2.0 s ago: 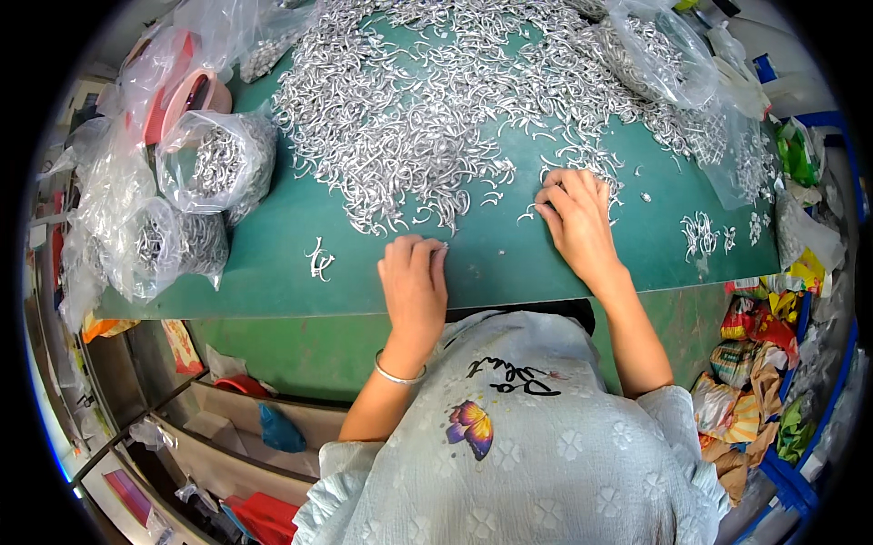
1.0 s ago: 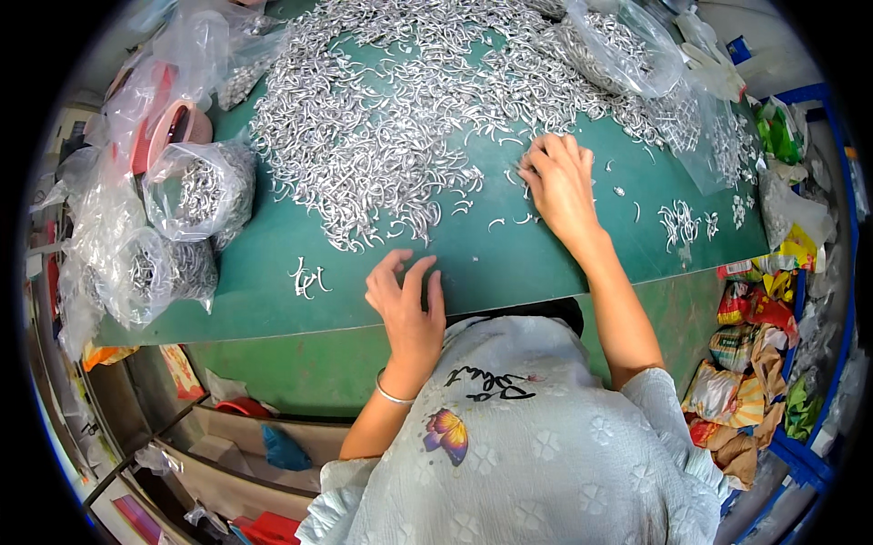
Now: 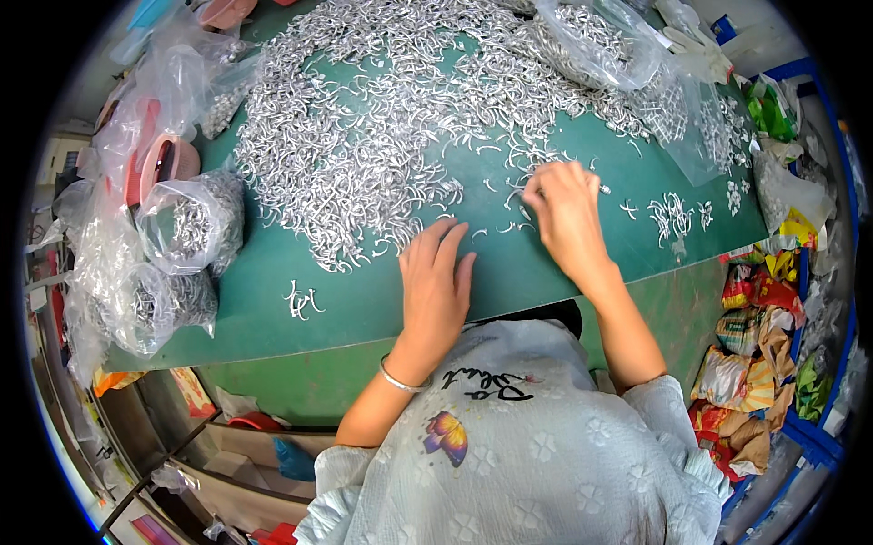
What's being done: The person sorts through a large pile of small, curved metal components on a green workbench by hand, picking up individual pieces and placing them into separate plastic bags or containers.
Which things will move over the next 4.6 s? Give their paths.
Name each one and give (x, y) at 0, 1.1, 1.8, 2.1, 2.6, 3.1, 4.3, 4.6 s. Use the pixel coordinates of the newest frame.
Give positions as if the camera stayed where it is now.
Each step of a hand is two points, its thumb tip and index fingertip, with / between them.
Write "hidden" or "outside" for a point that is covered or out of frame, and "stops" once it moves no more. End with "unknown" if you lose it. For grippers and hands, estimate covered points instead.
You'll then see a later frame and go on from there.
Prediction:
small bunch of curved metal pieces: hidden (484, 276) (493, 277) (495, 277) (495, 280) (491, 279) (503, 283) (502, 280)
left hand: (473, 259)/(469, 225) (480, 287)/(483, 276) (485, 289)/(488, 280) (488, 289)/(492, 280) (487, 292)/(492, 282) (485, 292)/(490, 271) (490, 288)/(501, 270) (489, 297)/(500, 279)
right hand: (529, 204)/(529, 198) (587, 197)/(592, 194) (493, 200)/(499, 184) (564, 139)/(555, 134) (528, 198)/(537, 196) (540, 205)/(543, 199) (513, 222)/(516, 215) (510, 252)/(515, 248)

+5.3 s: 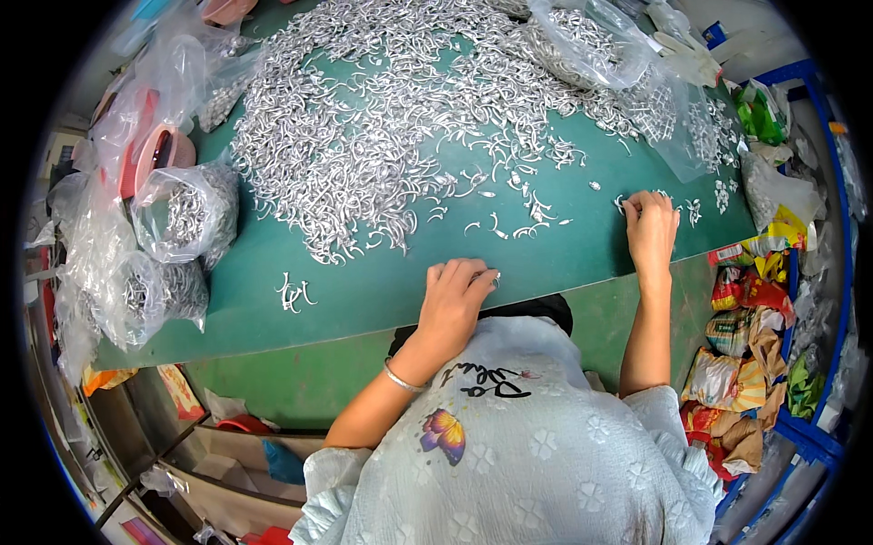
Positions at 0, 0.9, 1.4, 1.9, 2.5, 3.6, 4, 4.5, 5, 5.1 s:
left hand: (488, 291)/(495, 274) (488, 285)/(491, 270) (503, 291)/(505, 263) (506, 293)/(512, 270) (512, 290)/(516, 262) (510, 293)/(504, 283) (493, 287)/(504, 269) (493, 282)/(500, 266) (503, 276)/(517, 240) (506, 279)/(522, 251)
right hand: (626, 203)/(631, 201) (527, 257)/(531, 254) (561, 200)/(565, 199) (542, 232)/(541, 223) (536, 232)/(540, 225) (502, 201)/(506, 186) (559, 190)/(565, 185) (558, 171)/(561, 165) (529, 233)/(532, 221) (553, 187)/(563, 163)

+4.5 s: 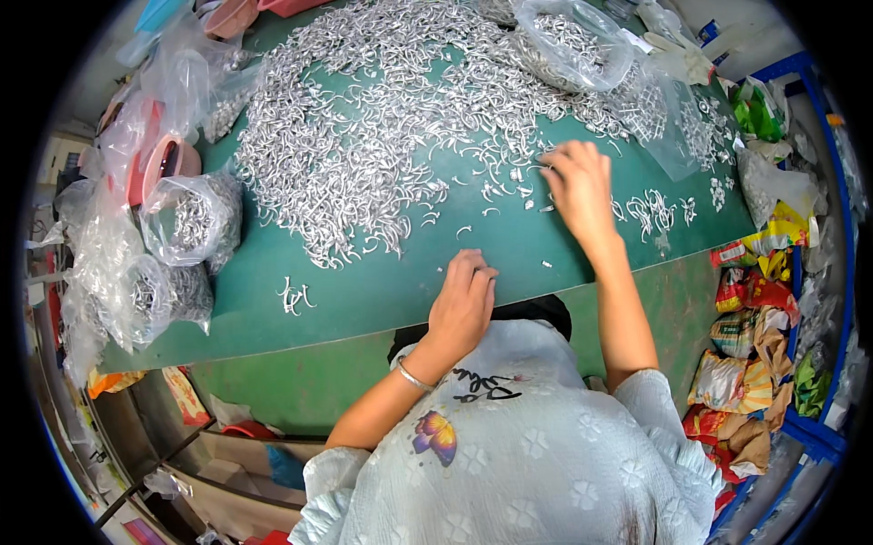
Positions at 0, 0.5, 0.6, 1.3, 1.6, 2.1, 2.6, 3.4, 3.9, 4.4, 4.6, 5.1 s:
curved silver metal piece: hidden hidden hidden hidden hidden hidden hidden hidden hidden (575, 158) (625, 166) hidden
left hand: (488, 286)/(494, 270) (498, 279)/(509, 243) (501, 283)/(515, 254) (501, 284)/(508, 268) (502, 280)/(511, 263) (513, 285)/(512, 244) (515, 282)/(511, 238) (507, 279)/(510, 243) (509, 280)/(519, 262) stops
right hand: (550, 175)/(553, 169) (522, 236)/(525, 224) (545, 190)/(554, 167) (585, 146)/(578, 128) (549, 171)/(554, 154) (568, 171)/(569, 170) (520, 240)/(521, 234) (545, 219)/(542, 210) (566, 161)/(563, 157) (585, 153)/(579, 143) (630, 169)/(627, 161) (599, 206)/(604, 199)

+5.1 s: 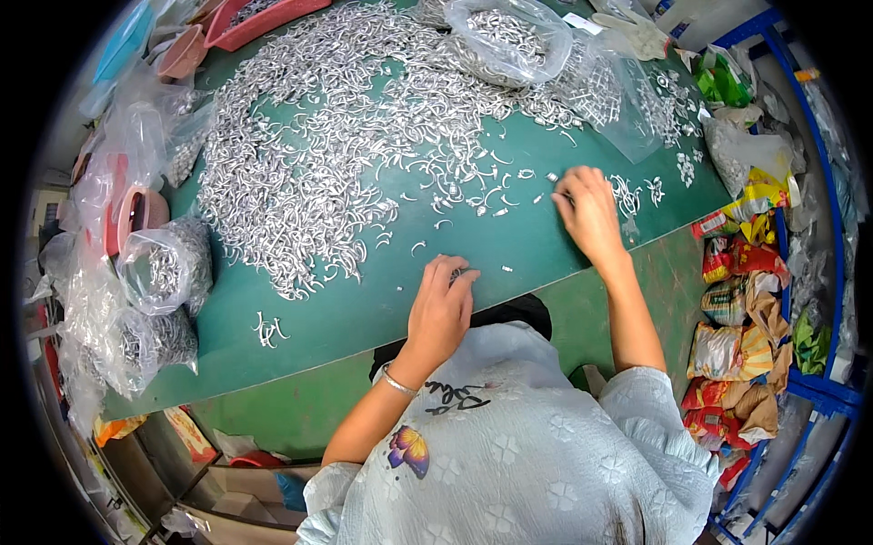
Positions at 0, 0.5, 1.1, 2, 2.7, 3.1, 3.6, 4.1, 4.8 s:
left hand: (467, 287)/(475, 272) (476, 288)/(475, 274) (485, 288)/(470, 245) (479, 287)/(485, 267) (486, 289)/(480, 276) (480, 285)/(479, 275) (487, 289)/(485, 250) (489, 287)/(485, 248) (485, 289)/(482, 277)
right hand: (559, 199)/(563, 192) (505, 194)/(509, 187) (494, 256)/(501, 251) (489, 178)/(491, 172) (603, 191)/(607, 191) (495, 171)/(504, 168) (489, 186)/(493, 180) (491, 231)/(490, 219) (463, 197)/(464, 183)

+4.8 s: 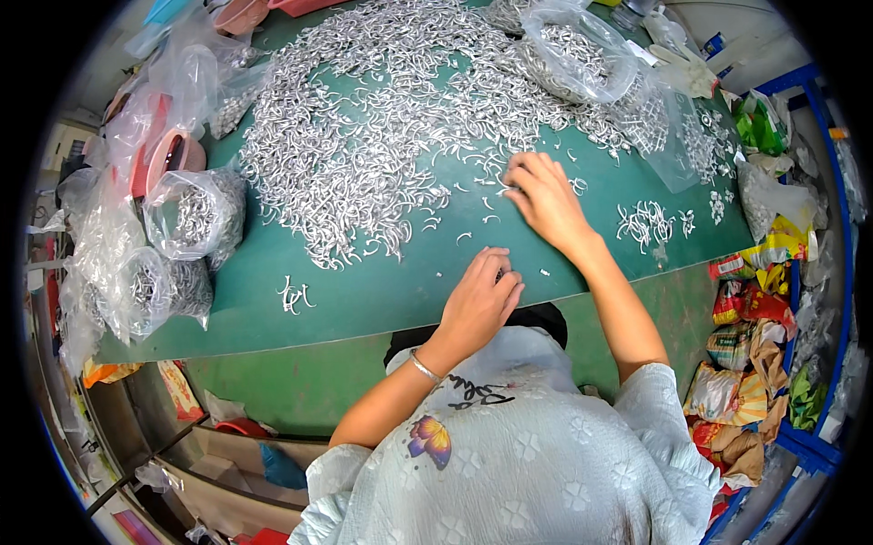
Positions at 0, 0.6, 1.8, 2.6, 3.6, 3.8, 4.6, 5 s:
left hand: (518, 290)/(518, 278) (512, 285)/(518, 267) (510, 285)/(515, 268) (509, 286)/(514, 270) (511, 285)/(499, 238) (512, 286)/(497, 237) (514, 285)/(513, 276) (511, 283)/(509, 276)
right hand: (510, 198)/(513, 185) (544, 186)/(553, 184) (525, 175)/(533, 149) (577, 165)/(578, 157) (521, 246)/(519, 246) (523, 248)/(519, 248) (566, 187)/(569, 183) (593, 178)/(600, 172)

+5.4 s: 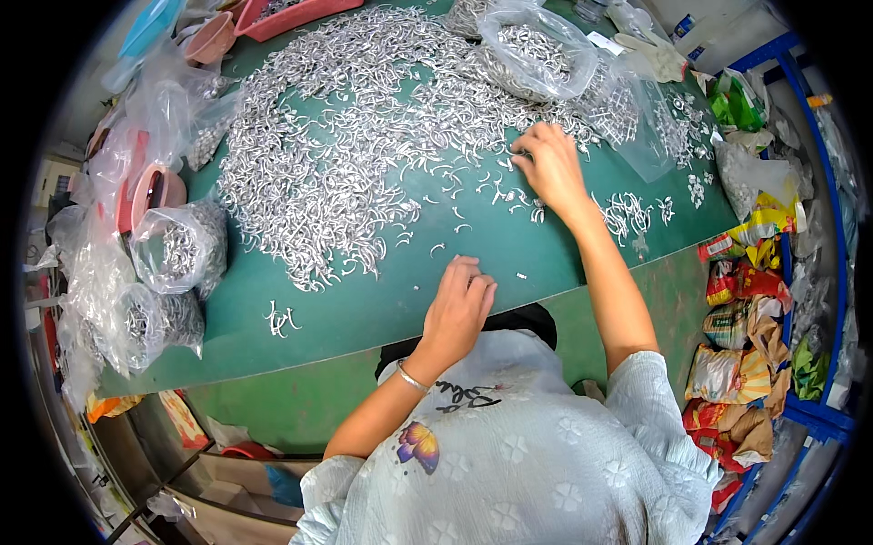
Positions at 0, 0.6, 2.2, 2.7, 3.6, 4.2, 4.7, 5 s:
right hand: (518, 158)/(521, 150) (612, 189)/(610, 183) (556, 229)/(554, 228) (547, 164)/(558, 158) (537, 156)/(543, 153) (516, 236)/(513, 229) (544, 173)/(549, 165) (545, 179)/(548, 172)

